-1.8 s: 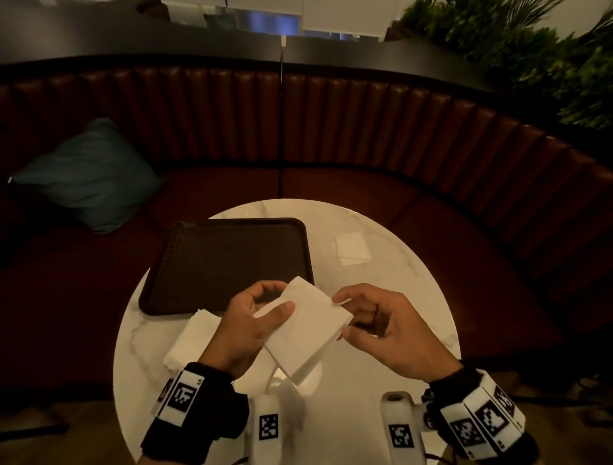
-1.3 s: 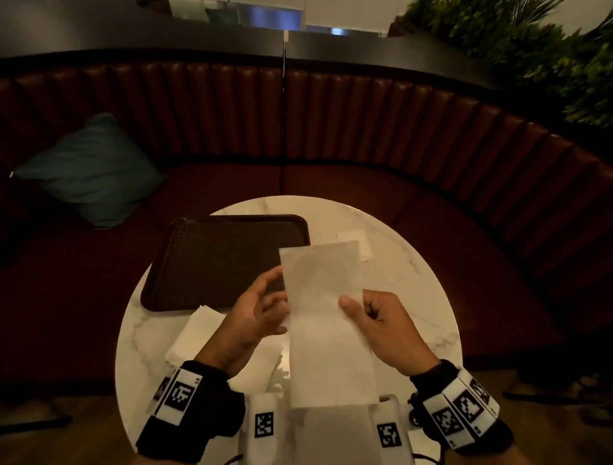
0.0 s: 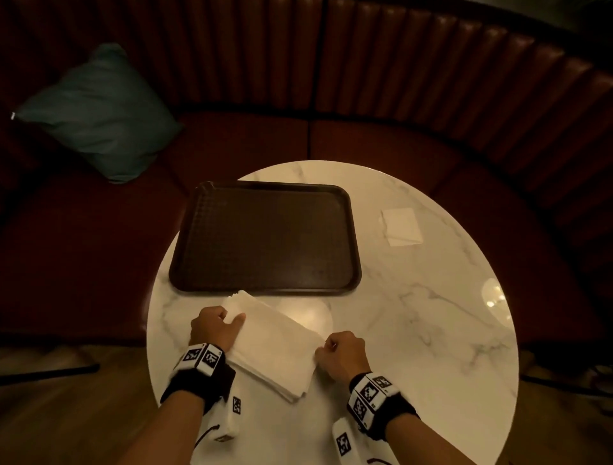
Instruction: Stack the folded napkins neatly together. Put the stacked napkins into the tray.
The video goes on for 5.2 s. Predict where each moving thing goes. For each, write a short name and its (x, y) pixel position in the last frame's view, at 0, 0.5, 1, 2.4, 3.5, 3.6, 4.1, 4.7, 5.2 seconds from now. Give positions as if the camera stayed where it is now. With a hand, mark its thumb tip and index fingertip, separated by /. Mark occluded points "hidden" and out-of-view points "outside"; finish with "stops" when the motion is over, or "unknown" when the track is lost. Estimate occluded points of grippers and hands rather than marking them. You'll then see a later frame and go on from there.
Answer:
white paper napkin: (401, 226) (401, 226) (401, 226) (364, 303) (358, 278) (358, 298) (293, 343) (267, 338) hidden
left hand: (243, 313)/(231, 325) (260, 330)/(262, 304) (348, 369)/(352, 367) (401, 322)/(370, 270) (385, 310)/(337, 248) (404, 341)/(380, 272) (257, 330)/(254, 328) (233, 309)/(220, 319) (237, 340)/(229, 359)
right hand: (319, 352)/(322, 358) (306, 348)/(299, 329) (396, 267)/(394, 261) (415, 314)/(408, 314) (425, 311)/(427, 314) (411, 310)/(415, 313) (345, 341)/(356, 365) (303, 336)/(315, 352) (265, 324)/(277, 300)

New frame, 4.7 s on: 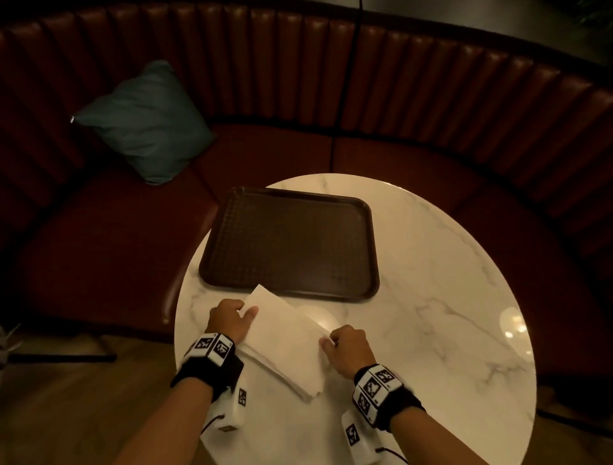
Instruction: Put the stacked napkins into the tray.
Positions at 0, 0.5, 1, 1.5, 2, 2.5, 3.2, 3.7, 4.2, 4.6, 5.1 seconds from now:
stack of white napkins: (279, 349) (279, 349) (279, 349) (270, 350) (253, 280) (285, 236) (291, 233) (330, 301) (329, 291) (329, 331) (338, 315)
left hand: (256, 306)/(242, 314) (259, 334)/(249, 352) (275, 349)/(271, 356) (282, 355)/(268, 354) (267, 300)/(250, 275) (359, 310)/(314, 255) (358, 300)/(342, 266) (377, 367)/(364, 312) (364, 326)/(357, 284) (360, 359)/(354, 339) (335, 353)/(319, 297)
right hand: (321, 338)/(331, 353) (285, 322)/(297, 301) (277, 322)/(288, 307) (273, 351)/(273, 329) (359, 317)/(332, 297) (375, 312)/(361, 264) (414, 304)/(370, 265) (432, 311)/(383, 236) (373, 310)/(373, 262) (369, 348)/(361, 310) (404, 334)/(405, 284)

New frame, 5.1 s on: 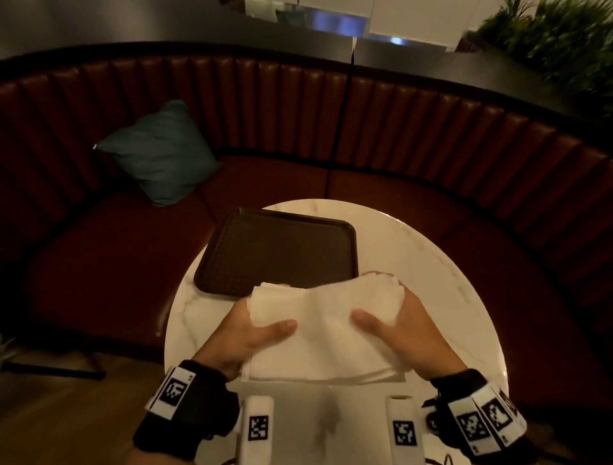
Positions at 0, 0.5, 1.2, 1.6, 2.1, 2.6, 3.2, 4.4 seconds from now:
stack of white napkins: (324, 331) (278, 357) (267, 348) (273, 339) (317, 293) (340, 239) (337, 254) (336, 251)
left hand: (296, 323)/(292, 289) (257, 347)/(254, 335) (235, 349)/(244, 332) (245, 351)/(246, 337) (319, 320)/(311, 298) (343, 262)/(338, 247) (348, 256)/(336, 248) (319, 257)/(314, 251)
right hand: (355, 313)/(363, 278) (310, 364)/(317, 353) (309, 371)/(309, 352) (305, 344)/(309, 339) (350, 275)/(328, 287) (350, 225)/(344, 227) (351, 226)/(353, 233) (344, 260)/(357, 251)

